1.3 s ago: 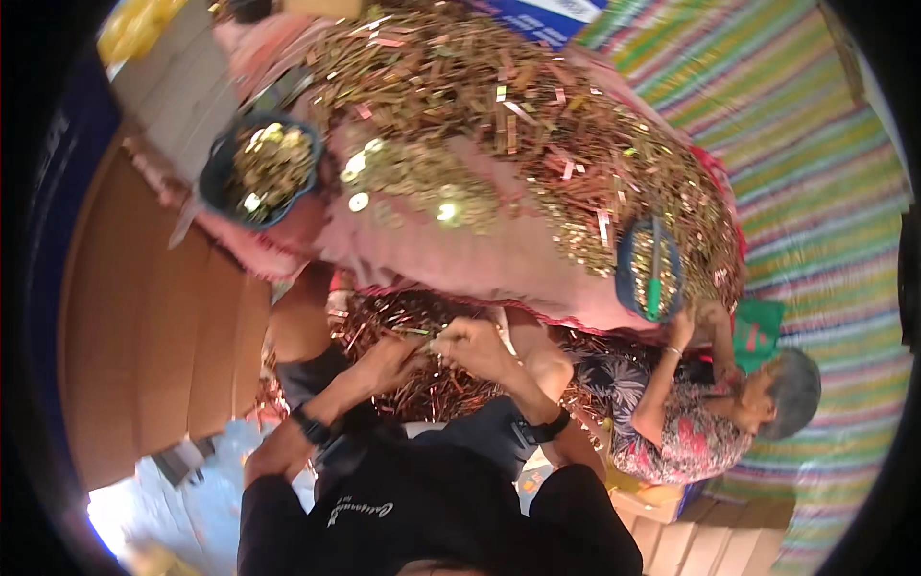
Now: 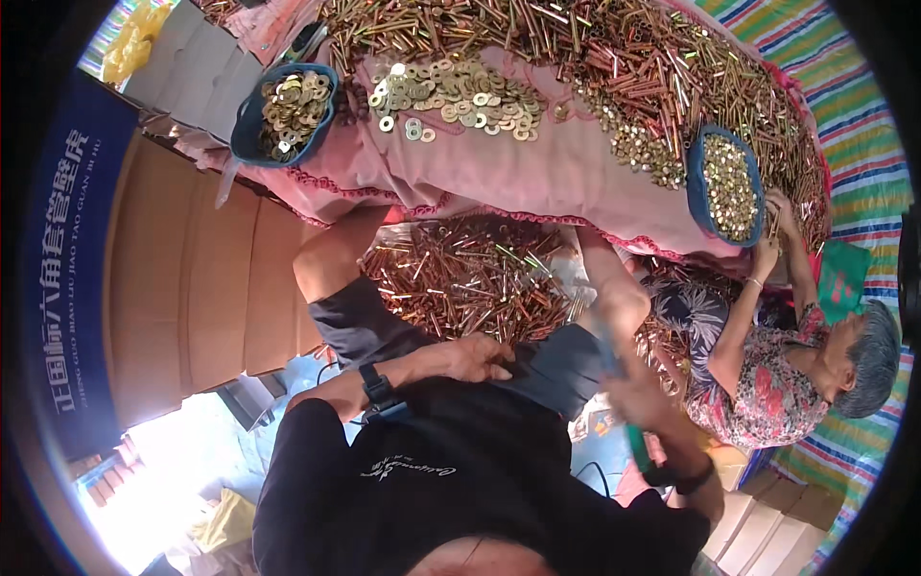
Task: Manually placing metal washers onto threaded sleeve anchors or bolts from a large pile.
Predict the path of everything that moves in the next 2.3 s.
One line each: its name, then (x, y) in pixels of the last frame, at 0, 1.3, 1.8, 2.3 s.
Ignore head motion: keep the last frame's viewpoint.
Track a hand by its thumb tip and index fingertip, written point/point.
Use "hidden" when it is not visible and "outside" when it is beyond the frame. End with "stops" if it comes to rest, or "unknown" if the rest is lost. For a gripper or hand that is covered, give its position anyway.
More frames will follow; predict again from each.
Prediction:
green-handled metal tool: (623, 403) (505, 308) (432, 357) (477, 293)
left hand: (508, 373)/(510, 354) (505, 298)/(507, 317) (427, 344)/(437, 369) (480, 280)/(483, 305)
right hand: (604, 386)/(609, 330) (502, 285)/(532, 268) (418, 333)/(451, 313) (477, 268)/(500, 251)

